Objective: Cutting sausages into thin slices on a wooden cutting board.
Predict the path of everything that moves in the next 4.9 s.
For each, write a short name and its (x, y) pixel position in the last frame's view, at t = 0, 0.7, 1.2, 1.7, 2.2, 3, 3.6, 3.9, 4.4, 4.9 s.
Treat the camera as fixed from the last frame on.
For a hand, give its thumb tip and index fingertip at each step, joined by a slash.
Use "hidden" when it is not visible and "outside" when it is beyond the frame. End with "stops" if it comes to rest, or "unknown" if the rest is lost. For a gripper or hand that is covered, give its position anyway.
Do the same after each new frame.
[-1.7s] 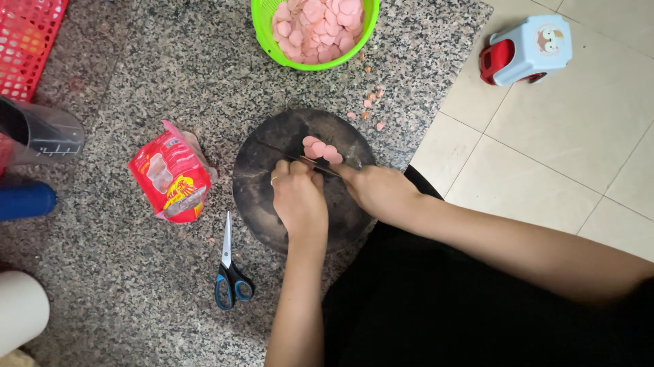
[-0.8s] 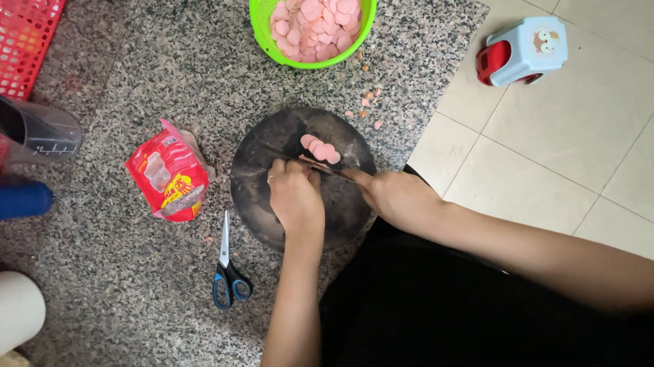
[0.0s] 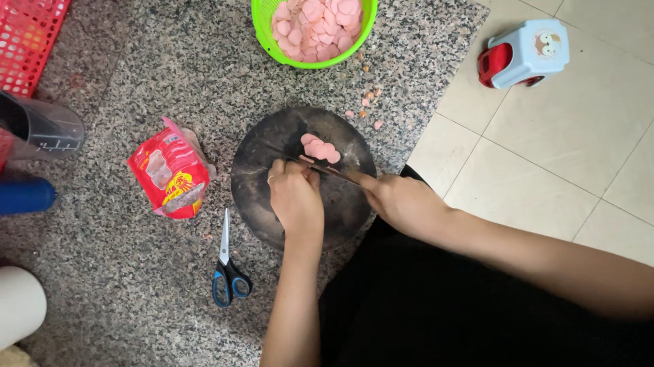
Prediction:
large knife with wooden handle: (335, 173) (312, 166) (331, 171) (332, 172) (309, 164) (332, 174) (315, 169) (336, 176) (315, 170) (330, 174)
right hand: (369, 194)/(356, 183) (340, 181)/(332, 169) (361, 190)/(349, 177) (367, 191)/(351, 177) (334, 178)/(329, 168) (368, 194)/(353, 179) (343, 181)/(334, 166) (374, 196)/(357, 180) (345, 186)/(334, 175) (361, 188)/(348, 177)

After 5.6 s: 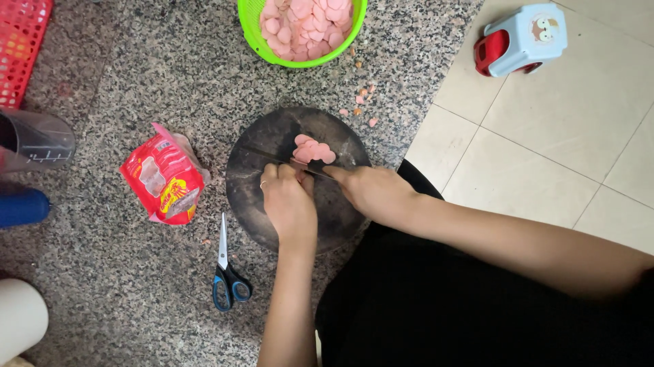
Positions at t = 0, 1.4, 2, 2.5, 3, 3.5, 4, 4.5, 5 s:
large knife with wooden handle: (312, 170) (303, 167) (326, 177) (311, 172) (310, 173) (321, 178) (303, 170) (323, 179) (340, 189)
pink sausage: (299, 174) (299, 176) (298, 179) (297, 177) (296, 178) (297, 179) (296, 177) (277, 188) hidden
left hand: (305, 181)/(298, 185) (305, 182)/(300, 187) (306, 181)/(297, 183) (302, 183)/(297, 187) (302, 184)/(297, 186) (304, 185)/(294, 189) (300, 185)/(295, 187) (283, 191)/(276, 186) (305, 176)/(296, 180)
right hand: (347, 188)/(330, 173) (333, 182)/(325, 172) (362, 196)/(346, 177) (343, 187)/(328, 176) (341, 189)/(329, 179) (356, 197)/(343, 184) (329, 186)/(316, 174) (351, 198)/(343, 176) (357, 209)/(351, 186)

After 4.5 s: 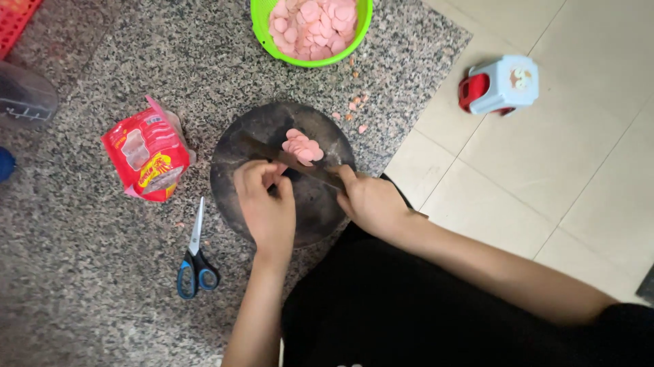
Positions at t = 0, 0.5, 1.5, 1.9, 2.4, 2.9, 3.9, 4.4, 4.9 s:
large knife with wooden handle: (319, 175) (334, 187) (333, 139) (335, 137) (335, 135) (333, 131) (345, 145) (324, 195) (294, 168)
blue and black scissors: (194, 252) (194, 252) (194, 252) (194, 252) (194, 252) (194, 252) (213, 250) (215, 205) (246, 202)
small pile of pink sausage slices: (302, 148) (302, 148) (318, 151) (326, 147) (320, 34) hidden hidden hidden hidden
left hand: (281, 178)/(277, 170) (303, 170)/(293, 172) (324, 163)/(318, 133) (340, 154)/(326, 148) (329, 7)/(346, 26) (298, 28)/(304, 28) (228, 250)/(214, 245) (232, 205)/(229, 200) (262, 194)/(265, 198)
right hand: (343, 198)/(339, 176) (348, 209)/(345, 186) (335, 148)/(346, 146) (336, 148)/(349, 148) (337, 148)/(349, 147) (341, 147)/(351, 133) (353, 162)/(350, 161) (336, 210)/(324, 179) (309, 188)/(290, 170)

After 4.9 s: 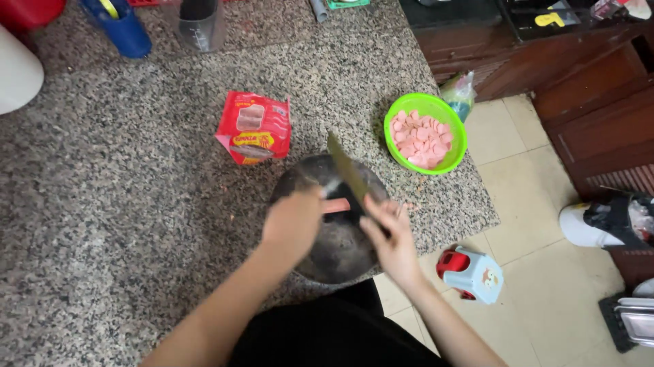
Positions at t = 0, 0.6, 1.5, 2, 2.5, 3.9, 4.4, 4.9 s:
large knife with wooden handle: (366, 200) (365, 223) (371, 190) (371, 182) (377, 173) (362, 219) (371, 238) (418, 189)
blue and black scissors: (310, 199) (303, 176) (331, 191) (337, 194) (344, 202) (306, 189) (282, 171) (307, 184)
left hand: (321, 203)/(313, 208) (309, 181)/(302, 180) (337, 204)/(325, 209) (334, 208)/(323, 212) (337, 218)/(330, 218) (300, 203)/(294, 205) (285, 182)/(275, 180) (315, 208)/(311, 180)
right hand: (362, 222)/(365, 198) (376, 228)/(370, 216) (366, 211)/(375, 188) (369, 205)/(378, 184) (373, 198)/(383, 175) (372, 218)/(366, 214) (382, 238)/(376, 237) (419, 212)/(421, 187)

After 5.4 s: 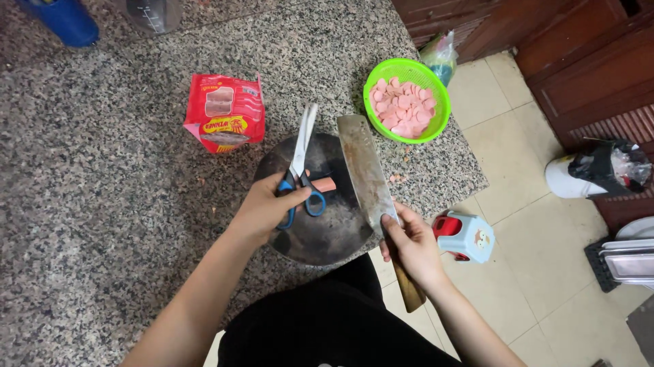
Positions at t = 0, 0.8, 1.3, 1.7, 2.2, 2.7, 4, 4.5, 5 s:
large knife with wooden handle: (378, 206) (370, 197) (356, 209) (353, 205) (383, 214) (376, 210) (360, 206) (358, 208) (345, 193)
blue and black scissors: (297, 171) (311, 189) (288, 178) (289, 184) (205, 199) stops
pink sausage: (320, 186) (320, 186) (320, 186) (320, 186) (320, 186) (339, 181) (366, 163) stops
left hand: (312, 189)/(303, 184) (320, 201)/(313, 193) (299, 188)/(289, 183) (300, 194)/(283, 193) (211, 208)/(195, 212) (313, 196)/(314, 174) (326, 182)/(319, 185) (322, 186)/(321, 188) (322, 187)/(321, 187)
right hand: (387, 216)/(386, 200) (373, 210)/(371, 192) (370, 219)/(367, 205) (355, 228)/(356, 207) (383, 221)/(385, 207) (373, 228)/(376, 210) (372, 243)/(367, 215) (371, 242)/(365, 214) (359, 225)/(354, 201)

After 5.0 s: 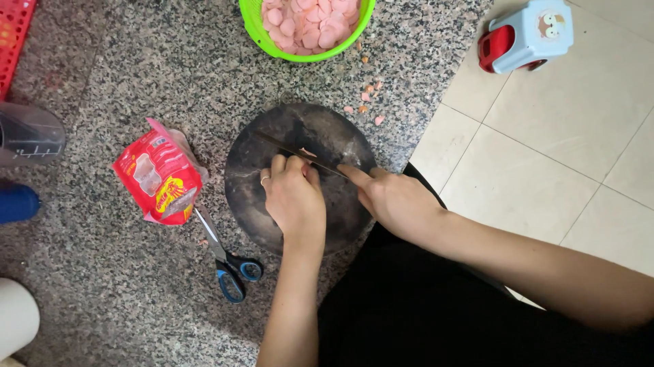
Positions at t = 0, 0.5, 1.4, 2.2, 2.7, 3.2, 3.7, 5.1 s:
large knife with wooden handle: (331, 170) (305, 159) (337, 174) (340, 177) (332, 175) (314, 165) (349, 183) (327, 174)
right hand: (365, 195)/(347, 170) (340, 179)/(324, 159) (373, 198)/(355, 178) (377, 204)/(357, 180) (367, 196)/(349, 177) (344, 186)/(328, 168) (383, 209)/(362, 184) (362, 194)/(343, 176)

